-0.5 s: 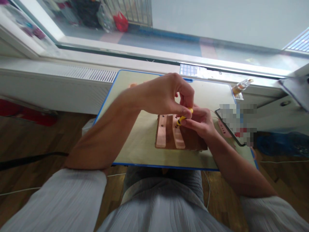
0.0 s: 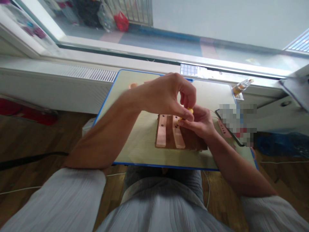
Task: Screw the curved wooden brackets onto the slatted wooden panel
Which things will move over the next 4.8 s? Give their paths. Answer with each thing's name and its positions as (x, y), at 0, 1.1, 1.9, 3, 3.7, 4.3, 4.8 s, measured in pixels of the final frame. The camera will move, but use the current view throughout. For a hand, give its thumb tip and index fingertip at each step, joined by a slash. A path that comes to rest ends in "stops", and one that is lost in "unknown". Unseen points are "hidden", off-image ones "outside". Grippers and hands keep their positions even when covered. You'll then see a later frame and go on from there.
yellow and black screwdriver: (183, 117) (183, 117) (184, 117) (211, 120) (203, 126) (212, 97) (202, 98)
curved wooden bracket: (134, 85) (134, 85) (134, 85) (134, 85) (145, 91) (199, 118) (197, 124)
left hand: (191, 116)/(189, 113) (190, 115)/(196, 118) (190, 115)/(189, 114) (139, 94)/(142, 91) (142, 93)/(144, 92) (186, 124)/(194, 122) (181, 131)/(189, 123)
right hand: (177, 124)/(181, 117) (179, 125)/(180, 118) (177, 125)/(180, 116) (200, 123)/(197, 119) (193, 130)/(196, 121) (199, 103)/(202, 96) (194, 106)/(193, 102)

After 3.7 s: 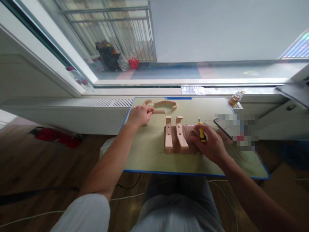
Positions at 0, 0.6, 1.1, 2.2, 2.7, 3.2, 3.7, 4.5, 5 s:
yellow and black screwdriver: (202, 132) (202, 109) (198, 111) (191, 113) (204, 116) (207, 117) (217, 106) (201, 114) (201, 115)
curved wooden bracket: (154, 111) (191, 124) (195, 131) (190, 134) stops
small metal screw: hidden hidden hidden hidden hidden hidden (169, 119) (189, 118) (190, 117)
left hand: (152, 113)/(154, 111) (185, 131)/(191, 128) (184, 137)/(189, 131) (173, 128)/(175, 125) (140, 119)/(141, 117) (144, 124)/(146, 126) (168, 122)/(167, 121) (189, 120)/(189, 120) (189, 119)/(190, 119)
right hand: (194, 137)/(195, 129) (194, 115)/(195, 109) (193, 117)/(191, 115) (188, 120)/(184, 115) (195, 123)/(196, 115) (197, 122)/(200, 113) (207, 106)/(206, 107) (191, 118)/(192, 120) (193, 117)/(195, 122)

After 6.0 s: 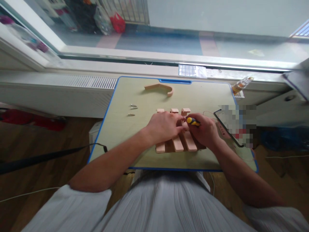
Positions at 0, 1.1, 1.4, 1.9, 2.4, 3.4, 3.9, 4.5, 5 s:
yellow and black screwdriver: (193, 121) (190, 121) (189, 122) (188, 122) (190, 123) (204, 102) (203, 105) (199, 106) (198, 106)
left hand: (185, 127)/(182, 122) (183, 126)/(180, 121) (182, 127)/(180, 122) (183, 127)/(180, 122) (184, 126)/(183, 119) (183, 121)/(184, 120) stops
right hand: (189, 123)/(186, 120) (188, 123)/(186, 120) (188, 124)/(185, 120) (188, 125)/(184, 120) (186, 125)/(186, 120) (199, 104)/(201, 105) (196, 108)/(198, 109) (193, 108)/(195, 109) (193, 108)/(194, 109)

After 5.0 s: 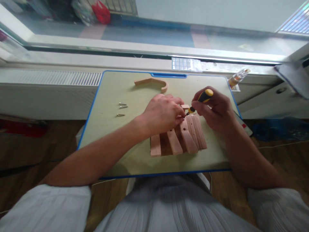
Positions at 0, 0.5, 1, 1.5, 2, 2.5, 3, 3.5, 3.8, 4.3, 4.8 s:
yellow and black screwdriver: (199, 101) (199, 103) (197, 104) (197, 102) (198, 107) (196, 106) (193, 104) (195, 103) (198, 107) (197, 103) (197, 105)
right hand: (193, 104)/(195, 105) (190, 110)/(193, 108) (192, 113)/(195, 109) (192, 109)/(196, 107) (194, 114)/(195, 112) (193, 112)/(193, 112) (185, 108)/(193, 105) (187, 110)/(194, 107) (199, 113)/(195, 109) (191, 107)/(196, 106) (195, 109)/(191, 99)

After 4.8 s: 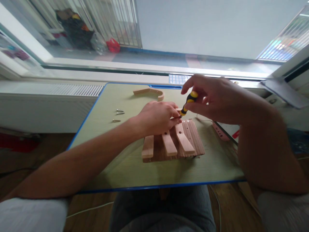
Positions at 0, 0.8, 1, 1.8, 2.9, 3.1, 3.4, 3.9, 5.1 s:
right hand: (187, 107)/(183, 98) (181, 104)/(182, 100) (184, 111)/(185, 106) (184, 109)/(189, 107) (177, 108)/(187, 104) (187, 106)/(182, 97) (187, 103)/(190, 102) (177, 104)/(187, 102) (182, 111)/(175, 99)

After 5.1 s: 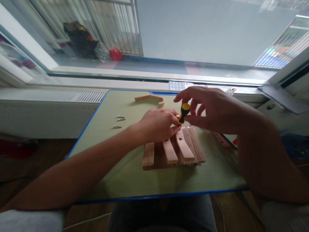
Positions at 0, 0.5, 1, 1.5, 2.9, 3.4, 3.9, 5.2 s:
left hand: (180, 127)/(178, 128) (179, 129)/(179, 129) (179, 128)/(180, 127) (181, 127)/(179, 129) (181, 129)/(180, 130) (176, 128)/(180, 129) (186, 122)/(183, 119) (176, 122)/(184, 117)
right hand: (183, 118)/(175, 107) (182, 113)/(190, 111) (178, 113)/(192, 114) (188, 116)/(183, 106) (189, 114)/(185, 112) (184, 112)/(195, 110) (181, 112)/(192, 110) (183, 112)/(195, 110)

